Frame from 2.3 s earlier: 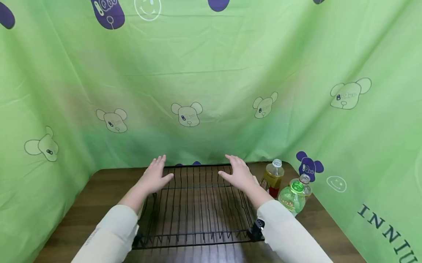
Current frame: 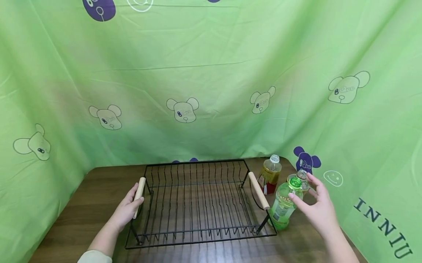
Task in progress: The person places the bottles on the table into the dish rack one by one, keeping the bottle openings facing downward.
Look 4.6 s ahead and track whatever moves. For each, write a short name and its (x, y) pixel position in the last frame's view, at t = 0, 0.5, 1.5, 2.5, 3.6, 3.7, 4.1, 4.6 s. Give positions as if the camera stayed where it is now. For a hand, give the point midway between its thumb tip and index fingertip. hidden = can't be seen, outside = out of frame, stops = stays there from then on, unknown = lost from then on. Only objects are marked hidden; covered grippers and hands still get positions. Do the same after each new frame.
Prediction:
green plastic tea bottle: (286, 204) (286, 203) (284, 197) (271, 169) (227, 164) (223, 165) (211, 172) (196, 179)
left hand: (151, 191) (151, 190) (152, 190) (152, 190) (151, 188) (150, 185) (164, 169) (192, 169)
right hand: (310, 182) (303, 192) (301, 187) (286, 155) (234, 156) (229, 158) (214, 167) (203, 178)

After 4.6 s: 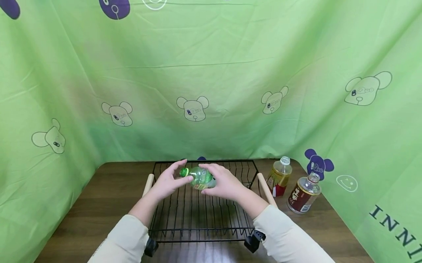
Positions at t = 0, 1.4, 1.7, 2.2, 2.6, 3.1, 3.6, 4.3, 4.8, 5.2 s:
green plastic tea bottle: (205, 179) (196, 178) (194, 175) (189, 169) (191, 167) (199, 171) (202, 173) (200, 172) (194, 166) (188, 165)
left hand: (200, 168) (196, 177) (187, 176) (180, 173) (182, 176) (195, 186) (201, 189) (199, 187) (166, 177) (160, 182)
right hand: (211, 178) (218, 173) (228, 170) (231, 172) (231, 170) (230, 163) (229, 161) (225, 158) (216, 149) (207, 149)

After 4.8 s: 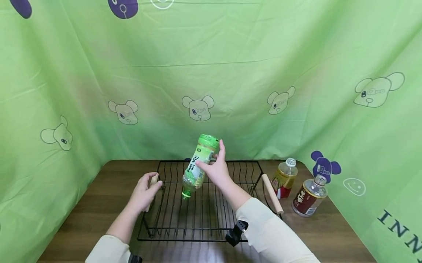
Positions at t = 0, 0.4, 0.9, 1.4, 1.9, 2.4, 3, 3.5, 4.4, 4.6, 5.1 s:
green plastic tea bottle: (198, 166) (193, 164) (184, 169) (180, 174) stops
right hand: (221, 150) (211, 149) (201, 153) (195, 156) (194, 157) (194, 157) (194, 158) (195, 158) (214, 156) (222, 155) (245, 158)

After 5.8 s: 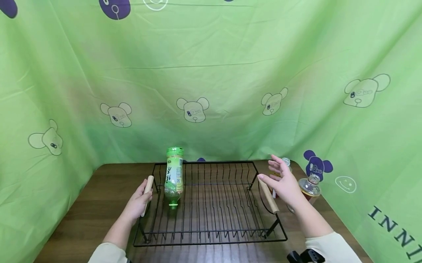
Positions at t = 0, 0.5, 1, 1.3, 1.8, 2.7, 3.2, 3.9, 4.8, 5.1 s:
clear bottle with maroon label: (307, 193) (307, 193) (307, 193) (307, 193) (304, 195) (304, 195) (304, 194) (308, 189) (302, 176) (295, 172)
right hand: (278, 164) (301, 171) (324, 177) (329, 183) (326, 190) (322, 190) (322, 190) (327, 183) (321, 168) (313, 164)

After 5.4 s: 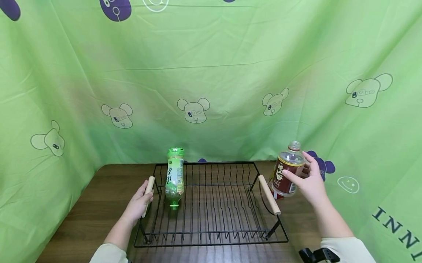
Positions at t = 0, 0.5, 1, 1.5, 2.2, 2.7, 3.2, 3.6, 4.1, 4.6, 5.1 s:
clear bottle with maroon label: (288, 170) (268, 167) (251, 169) (240, 171) (224, 178) (215, 185) (211, 192) (209, 193) (210, 197) (209, 196) (200, 188)
left hand: (160, 187) (160, 187) (159, 186) (160, 185) (176, 173) (199, 173) (210, 179) (213, 187) (213, 192) (214, 193) (203, 186)
right hand: (305, 161) (284, 158) (265, 159) (251, 161) (232, 169) (223, 178) (217, 185) (215, 188) (215, 193) (215, 192) (223, 177)

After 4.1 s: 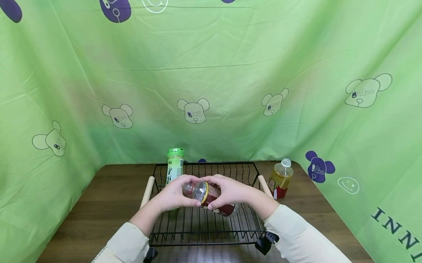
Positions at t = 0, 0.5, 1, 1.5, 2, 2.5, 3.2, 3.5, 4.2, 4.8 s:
clear bottle with maroon label: (210, 197) (209, 196) (200, 188) (192, 176) (191, 172) (197, 172) (205, 174) stops
left hand: (213, 192) (213, 193) (203, 186) (190, 177) (188, 175) (197, 182) (205, 188) (207, 189) (192, 181) (163, 180)
right hand: (215, 193) (214, 192) (223, 177) (231, 177) (228, 178) (229, 169) (229, 166) (228, 165) (227, 159) (221, 157)

